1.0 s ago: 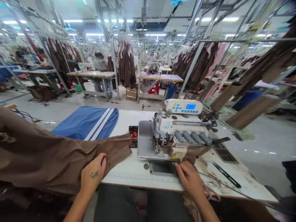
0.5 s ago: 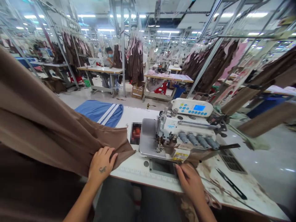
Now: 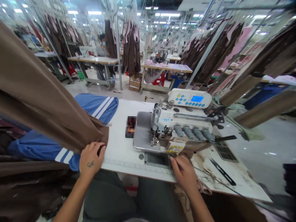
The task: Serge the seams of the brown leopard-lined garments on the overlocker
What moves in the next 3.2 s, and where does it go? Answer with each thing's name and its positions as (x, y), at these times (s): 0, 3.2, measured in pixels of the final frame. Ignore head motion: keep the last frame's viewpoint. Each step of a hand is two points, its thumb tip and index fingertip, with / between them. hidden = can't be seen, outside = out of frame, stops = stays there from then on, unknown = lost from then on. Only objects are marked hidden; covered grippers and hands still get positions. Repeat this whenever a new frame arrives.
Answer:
left hand: (104, 147)/(104, 145) outside
right hand: (172, 158)/(176, 168) (78, 193)/(81, 196)

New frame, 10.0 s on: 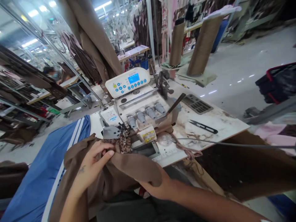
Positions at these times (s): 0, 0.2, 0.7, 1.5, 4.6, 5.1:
brown leopard-lined garment: (106, 176) (107, 178) (97, 193) (105, 181) (94, 170) (92, 170)
left hand: (111, 150)/(109, 141) (103, 150)/(104, 150) (88, 188)/(84, 194) (116, 150)/(118, 150) unknown

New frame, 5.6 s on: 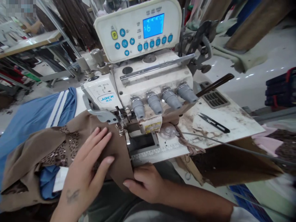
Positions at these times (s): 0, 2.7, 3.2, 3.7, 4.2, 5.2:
brown leopard-lined garment: (69, 154) (116, 198) outside (113, 176) (110, 182) (112, 181)
left hand: (102, 159)/(103, 137) (100, 193)/(99, 190) outside/(98, 193) (102, 158)/(107, 144) (92, 158)/(97, 152) (110, 136)/(106, 134)

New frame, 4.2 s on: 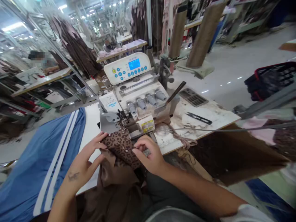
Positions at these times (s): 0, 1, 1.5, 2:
brown leopard-lined garment: (118, 170) (119, 169) (117, 159) (115, 161)
left hand: (102, 154)/(106, 148) (116, 134)/(113, 134) (112, 124)/(112, 122) (92, 128)/(93, 126)
right hand: (133, 149)/(133, 148) (127, 167)/(142, 171) (128, 161)/(140, 169) (129, 161)/(141, 169)

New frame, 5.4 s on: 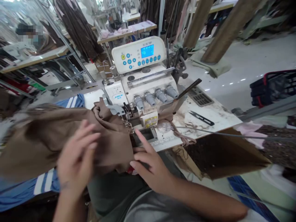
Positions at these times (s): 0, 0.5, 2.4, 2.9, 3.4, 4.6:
brown leopard-lined garment: (79, 139) (96, 141) (96, 146) (90, 147) (99, 133) (81, 128)
left hand: (102, 143)/(107, 134) (125, 134)/(127, 132) unknown
right hand: (131, 161)/(137, 171) (131, 153)/(144, 159) (129, 158)/(142, 162) (129, 161)/(140, 166) (130, 165)/(143, 172) (128, 145)/(126, 152)

